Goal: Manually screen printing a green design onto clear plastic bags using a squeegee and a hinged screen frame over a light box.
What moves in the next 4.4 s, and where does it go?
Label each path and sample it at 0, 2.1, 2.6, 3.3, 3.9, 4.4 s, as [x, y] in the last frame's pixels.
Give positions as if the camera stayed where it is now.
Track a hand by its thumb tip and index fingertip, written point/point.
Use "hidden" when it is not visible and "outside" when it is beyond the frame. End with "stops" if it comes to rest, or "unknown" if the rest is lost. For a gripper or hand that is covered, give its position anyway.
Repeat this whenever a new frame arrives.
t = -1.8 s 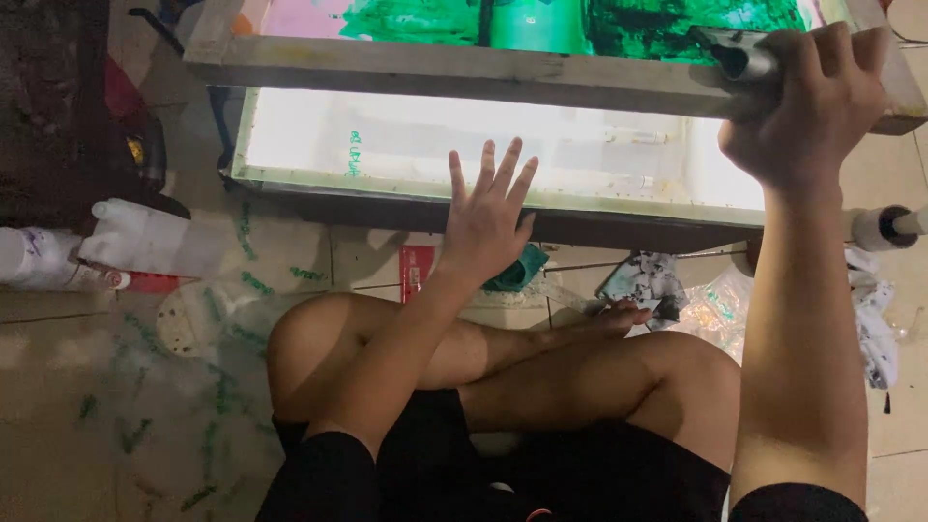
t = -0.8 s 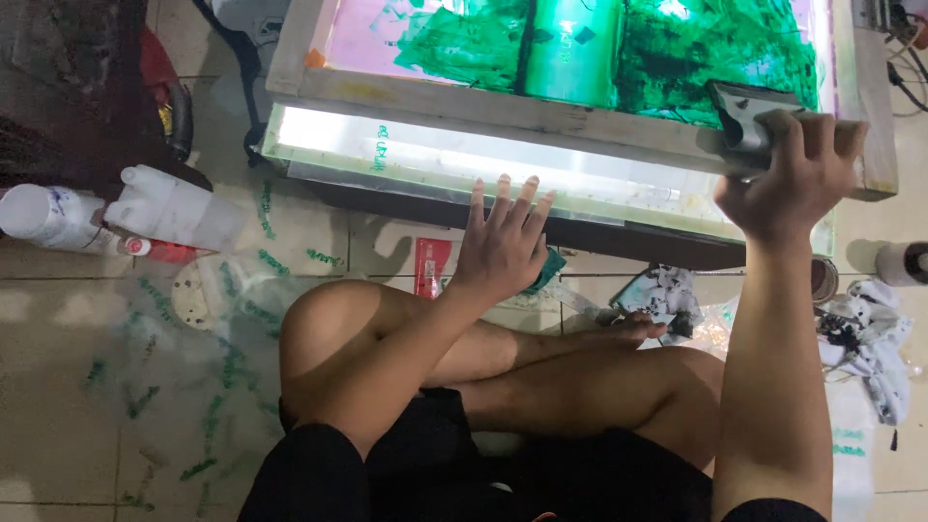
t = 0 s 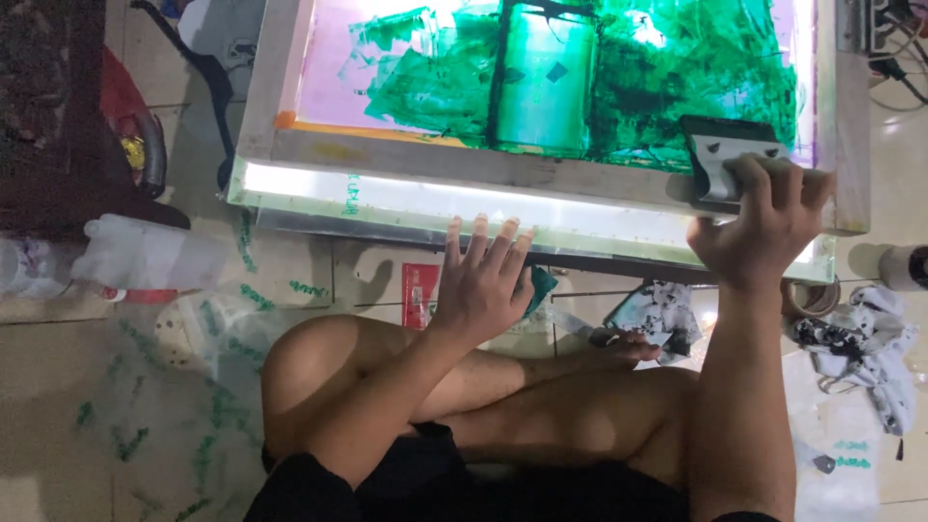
wooden screen printing frame with green ink: [558, 70] [512, 88] [553, 112] [532, 103] [531, 106] [523, 71]
metal-handled squeegee: [732, 160] [835, 89] [736, 154] [726, 156] [736, 154] [726, 159]
clear plastic bag with green print: [428, 212] [437, 176] [423, 209] stops
right hand: [722, 207]/[731, 171] [807, 146]/[821, 75] [726, 209]/[740, 158] [721, 218]/[735, 165] [708, 212]/[749, 158] [693, 219]/[729, 169]

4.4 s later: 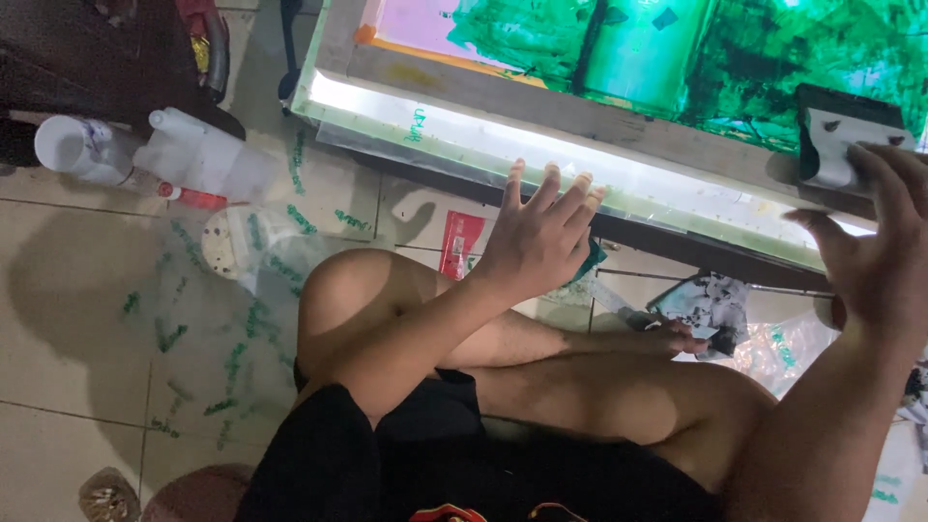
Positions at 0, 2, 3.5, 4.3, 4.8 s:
metal-handled squeegee: [851, 141] outside [629, 79] outside [648, 43]
clear plastic bag with green print: [486, 154] [446, 154] stops
left hand: [590, 224]/[599, 190] [579, 171]/[572, 126] [555, 159]/[566, 127] [548, 129]/[564, 116] [541, 151]/[556, 126]
right hand: [788, 207]/[853, 152] outside [625, 94]/[606, 60] outside [654, 48]/[631, 35]

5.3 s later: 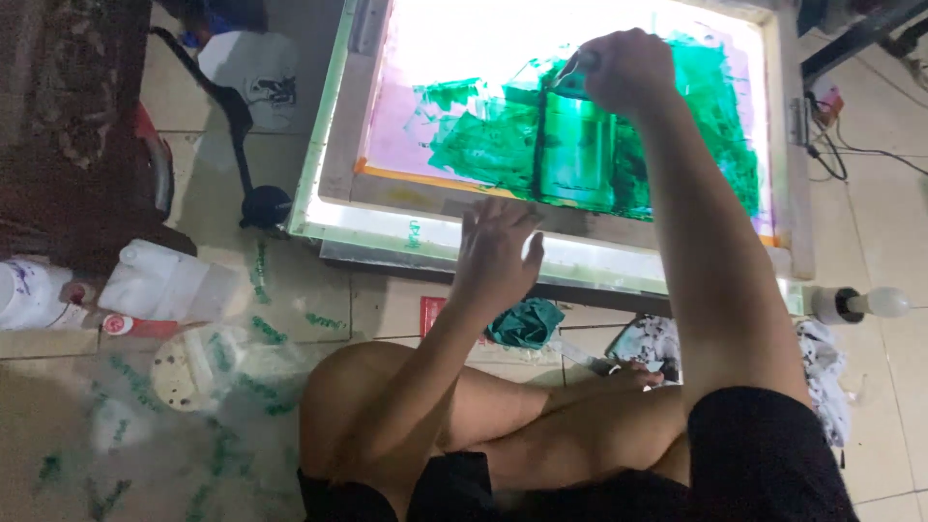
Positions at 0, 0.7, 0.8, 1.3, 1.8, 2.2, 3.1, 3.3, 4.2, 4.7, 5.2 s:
metal-handled squeegee: [587, 70] [577, 174] [574, 162] [572, 69] [574, 108] [577, 173] [570, 85] [571, 121] [559, 179] [562, 194] [558, 135]
left hand: [540, 235]/[542, 216] [537, 239]/[538, 213] [534, 245]/[538, 211] [542, 241]/[540, 216] [543, 246]/[541, 215] [535, 258]/[541, 219] [542, 259]/[537, 216] [540, 261]/[535, 215] [542, 268]/[535, 233] [542, 264]/[536, 224] [547, 256]/[532, 220]
right hand: [592, 57]/[573, 64] [578, 175]/[559, 166] [588, 163]/[567, 153] [585, 61]/[559, 59] [587, 105]/[576, 115] [572, 176]/[566, 163] [575, 76]/[561, 78] [576, 118]/[565, 121] [565, 193]/[551, 171] [563, 211]/[548, 187] [573, 152]/[551, 139]

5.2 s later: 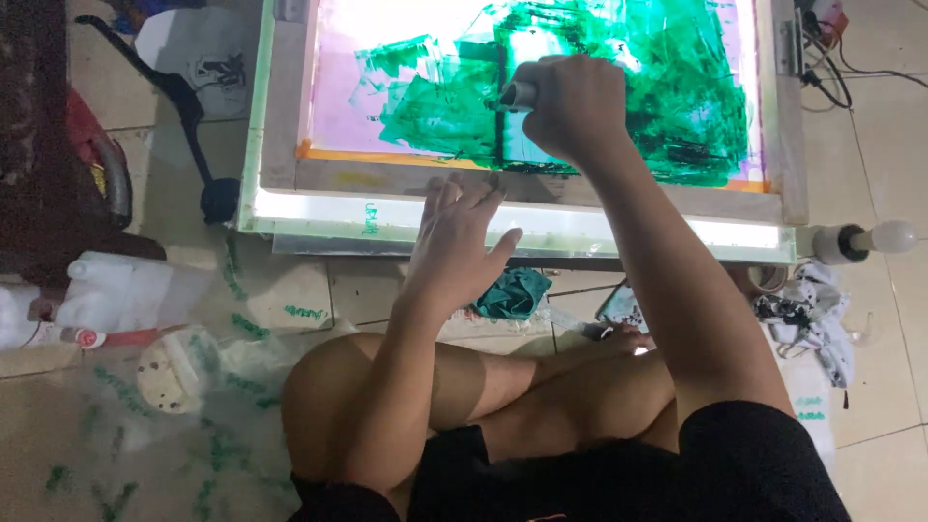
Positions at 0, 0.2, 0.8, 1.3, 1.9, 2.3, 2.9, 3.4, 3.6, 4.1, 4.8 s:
metal-handled squeegee: [525, 94] [524, 68] [517, 29] [549, 86] [542, 139] [540, 138] [547, 124] [540, 93] [536, 55] [553, 21] [650, 156]
left hand: [519, 230]/[502, 191] [521, 228]/[502, 196] [522, 228]/[503, 194] [520, 229]/[504, 189] [518, 243]/[508, 209] [516, 242]/[507, 198] [513, 235]/[508, 183] stops
right hand: [543, 112]/[517, 99] [537, 84]/[523, 76] [532, 41]/[512, 29] [574, 106]/[537, 83] [551, 154]/[526, 138] [550, 157]/[529, 141] [543, 143]/[529, 138] [552, 104]/[532, 98] [549, 66]/[528, 62] [568, 40]/[536, 23] [647, 203]/[636, 140]

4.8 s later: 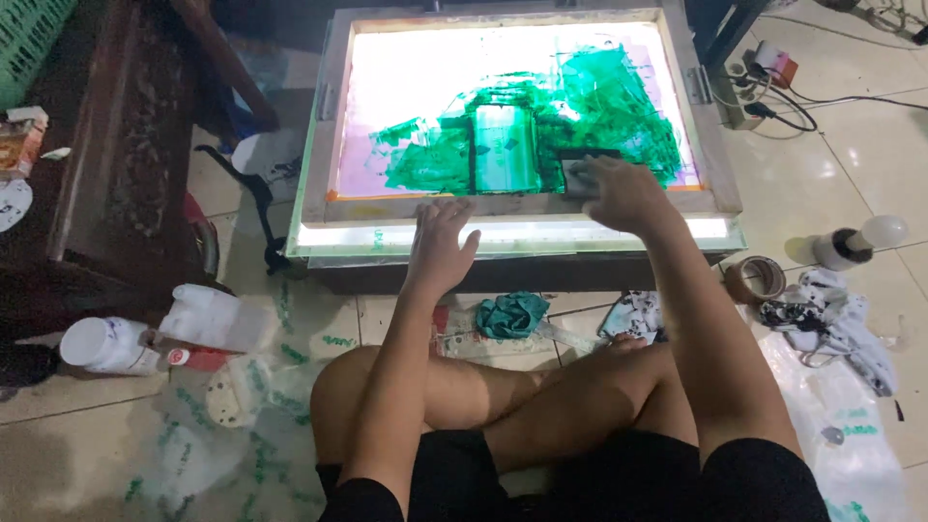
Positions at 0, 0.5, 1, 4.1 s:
metal-handled squeegee: [587, 173] [601, 179] [622, 183] hidden
clear plastic bag with green print: [406, 249] [406, 249] [406, 249] [432, 189]
left hand: [478, 230]/[474, 204] [479, 221]/[467, 205] [474, 225]/[460, 199] [503, 287]/[483, 245]
right hand: [593, 209]/[575, 163] [588, 229]/[589, 182] [613, 223]/[624, 177] unknown

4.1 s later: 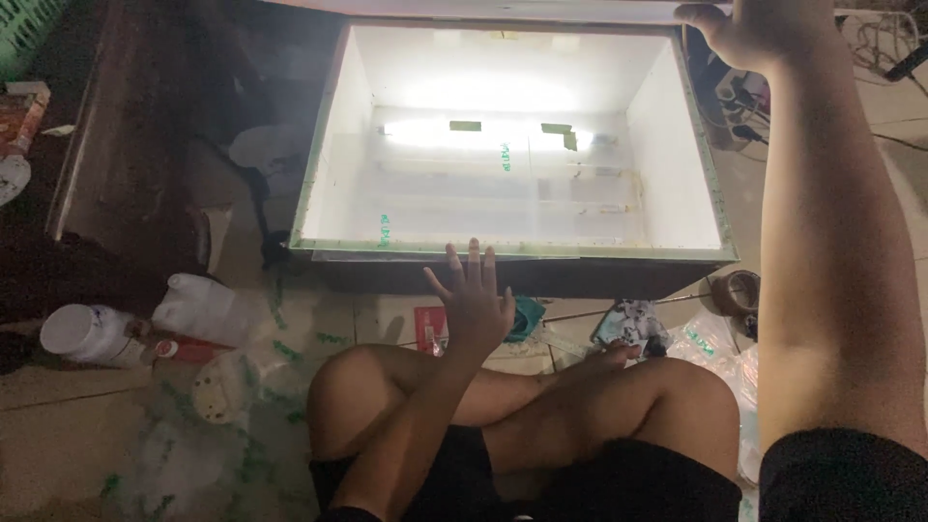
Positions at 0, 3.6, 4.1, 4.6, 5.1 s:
wooden screen printing frame with green ink: hidden [580, 76] [531, 104] [533, 110] [526, 122]
metal-handled squeegee: hidden hidden [650, 132] [629, 172] [621, 189]
clear plastic bag with green print: [442, 188] [440, 228] [188, 376] [398, 277] [466, 258]
left hand: [508, 289]/[490, 247] [316, 272]/[326, 264] [129, 458]/[139, 374] [318, 308]/[321, 284] [385, 251]/[372, 211]

